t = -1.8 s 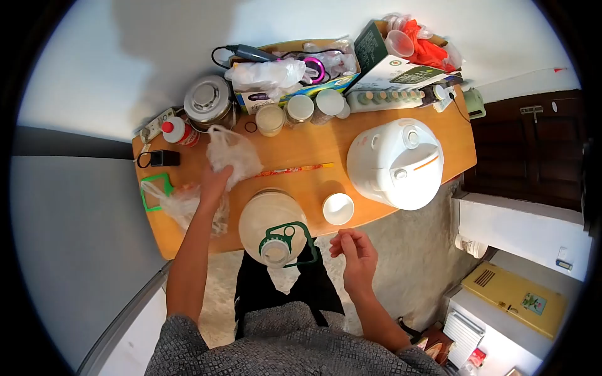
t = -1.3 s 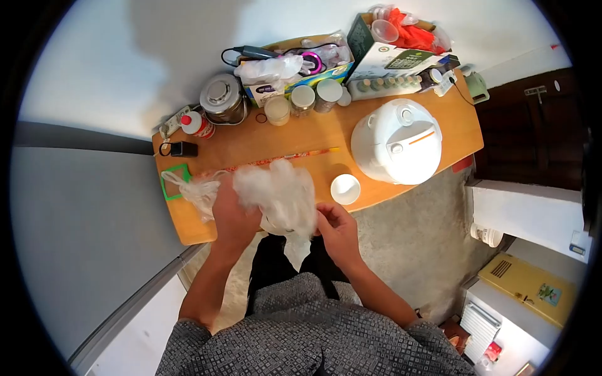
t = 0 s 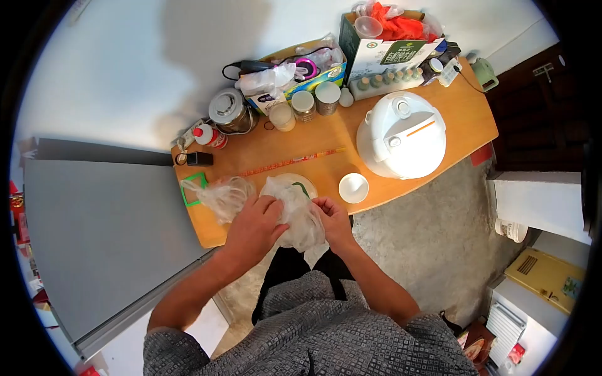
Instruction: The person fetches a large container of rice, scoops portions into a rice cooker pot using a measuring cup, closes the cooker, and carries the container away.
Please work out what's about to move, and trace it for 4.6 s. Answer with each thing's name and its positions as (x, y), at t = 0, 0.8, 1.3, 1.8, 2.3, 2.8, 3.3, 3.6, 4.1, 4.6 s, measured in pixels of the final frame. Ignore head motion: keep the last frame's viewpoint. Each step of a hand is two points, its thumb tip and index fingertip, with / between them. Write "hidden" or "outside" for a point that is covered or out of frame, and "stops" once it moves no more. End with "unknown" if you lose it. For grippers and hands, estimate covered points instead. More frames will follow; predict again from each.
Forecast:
thin translucent white plastic bag: (295, 216) (292, 217) (296, 221) (295, 220) (293, 220) (283, 223) stops
left hand: (284, 228)/(280, 206) (280, 230)/(271, 205) (269, 227)/(277, 208) (279, 226)/(275, 200) (275, 220)/(276, 197) (263, 142)/(261, 140) stops
right hand: (311, 205)/(309, 205) (311, 206)/(309, 206) (311, 205)/(310, 205) (310, 206)/(309, 205) (310, 201)/(309, 200) (331, 137)/(332, 135) (340, 120)/(343, 119) (340, 120)/(345, 121) (339, 124)/(343, 126) (341, 125)/(342, 126)

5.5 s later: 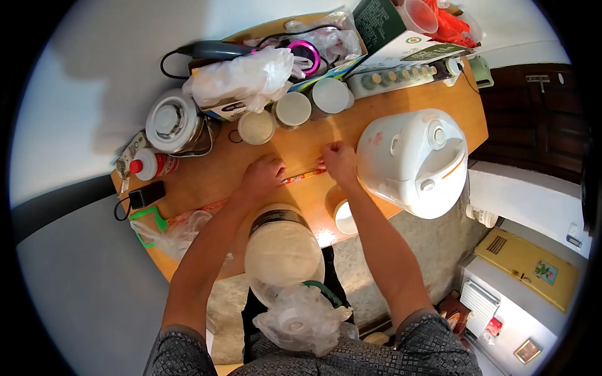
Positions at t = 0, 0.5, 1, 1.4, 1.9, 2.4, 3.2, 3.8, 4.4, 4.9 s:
white rice cooker lid: (431, 164) (431, 164) (431, 164) (431, 164) (431, 164) (431, 164) (431, 164) (433, 164) (483, 166) (486, 163)
left hand: (283, 171)/(280, 170) (287, 173)/(285, 171) (275, 169)/(275, 168) (285, 172)/(281, 172) (379, 195)/(382, 193) (395, 203)/(400, 199) (409, 206)/(406, 207) (411, 203)/(411, 204) (455, 195)/(449, 188) (450, 174)/(439, 158)
right hand: (324, 148)/(323, 153) (326, 207)/(327, 209) (348, 224)/(346, 221) (369, 225)/(367, 220) (400, 211)/(396, 199) (416, 213)/(414, 204) (449, 207)/(440, 197) (438, 196)/(446, 182) (515, 167)/(502, 174) (520, 152)/(501, 157)

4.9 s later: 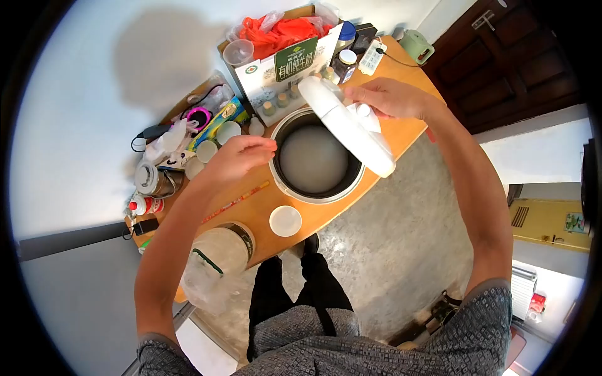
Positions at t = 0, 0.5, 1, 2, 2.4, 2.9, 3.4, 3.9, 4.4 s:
white rice cooker lid: (348, 126) (380, 97) (384, 94) stops
left hand: (272, 154)/(277, 146) (319, 152)/(319, 148) (323, 157)/(324, 150) (327, 152)/(328, 150) (324, 137)/(323, 138) (358, 150)/(364, 159) (392, 233)/(367, 236) (306, 254)/(305, 253) (282, 232)/(283, 228)
right hand: (346, 92)/(355, 112) (396, 60)/(385, 76) (424, 121)/(409, 126) (384, 240)/(372, 248) (381, 248)/(371, 257) (380, 252)/(370, 259) (370, 264)/(361, 272) (436, 234)/(431, 223) (439, 104)/(423, 101)

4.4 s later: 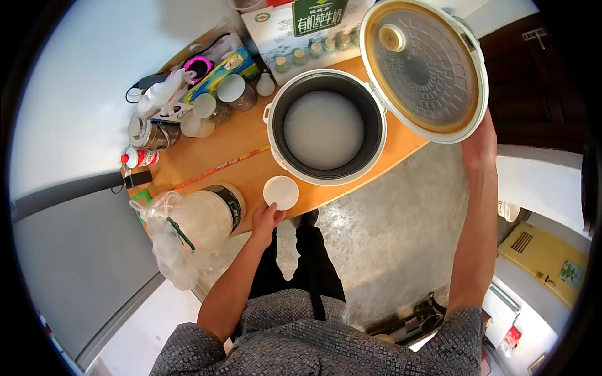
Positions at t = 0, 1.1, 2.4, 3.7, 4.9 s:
thin translucent white plastic bag: (176, 249) (176, 249) (168, 258) outside outside
large clear rice jug with green handle: (204, 220) (204, 220) (201, 226) outside outside
small white measuring cup: (280, 193) (256, 263) (268, 247) hidden hidden
white rice cooker lid: (423, 70) (290, 142) (190, 268) hidden hidden
left hand: (275, 204)/(278, 200) (253, 274)/(254, 269) (260, 249)/(264, 244) (346, 375)/(342, 374) outside
right hand: (485, 104)/(466, 94) (297, 138)/(313, 126) (156, 247)/(160, 253) outside outside

